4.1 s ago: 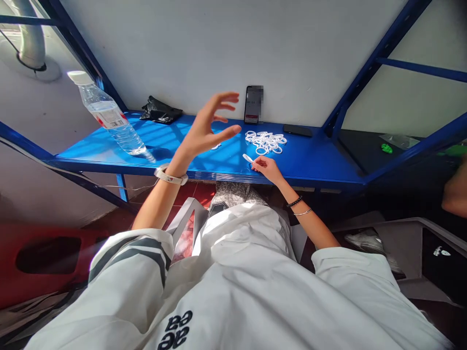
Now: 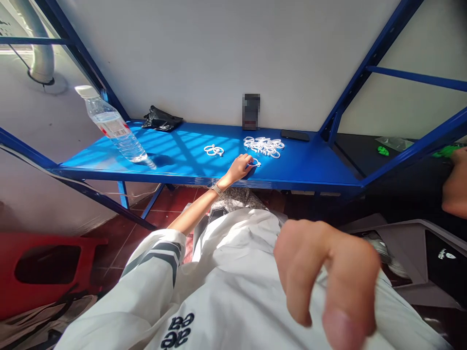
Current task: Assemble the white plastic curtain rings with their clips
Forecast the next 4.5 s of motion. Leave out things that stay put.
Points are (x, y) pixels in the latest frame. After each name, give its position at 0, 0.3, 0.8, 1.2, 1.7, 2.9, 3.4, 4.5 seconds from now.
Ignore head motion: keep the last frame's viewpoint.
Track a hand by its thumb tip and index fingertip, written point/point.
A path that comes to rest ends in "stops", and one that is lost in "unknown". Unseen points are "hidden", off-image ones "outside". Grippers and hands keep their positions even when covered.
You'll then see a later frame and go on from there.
right hand: (295, 277)/(260, 263) (253, 166)/(251, 164) (251, 164)/(251, 165) (255, 160)/(253, 163) (255, 163)/(256, 162) (250, 166)/(252, 169) stops

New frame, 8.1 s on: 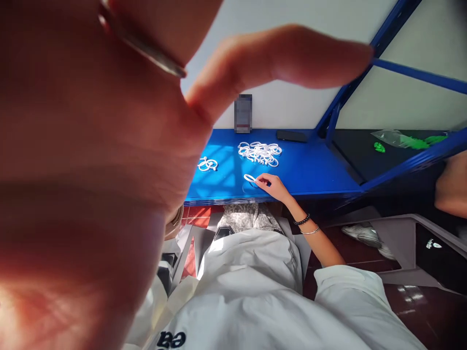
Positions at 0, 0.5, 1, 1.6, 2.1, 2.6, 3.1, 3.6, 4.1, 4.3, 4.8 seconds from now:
white plastic curtain ring: (250, 178) (249, 180) (247, 185) stops

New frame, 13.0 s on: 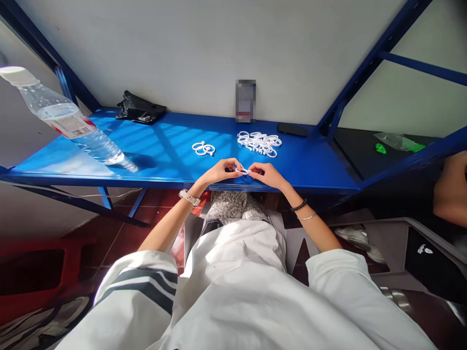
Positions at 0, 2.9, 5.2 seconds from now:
white plastic curtain ring: (243, 171) (241, 160) (244, 162)
right hand: (247, 173)/(248, 175) (247, 160)/(249, 162) (249, 163)/(246, 165)

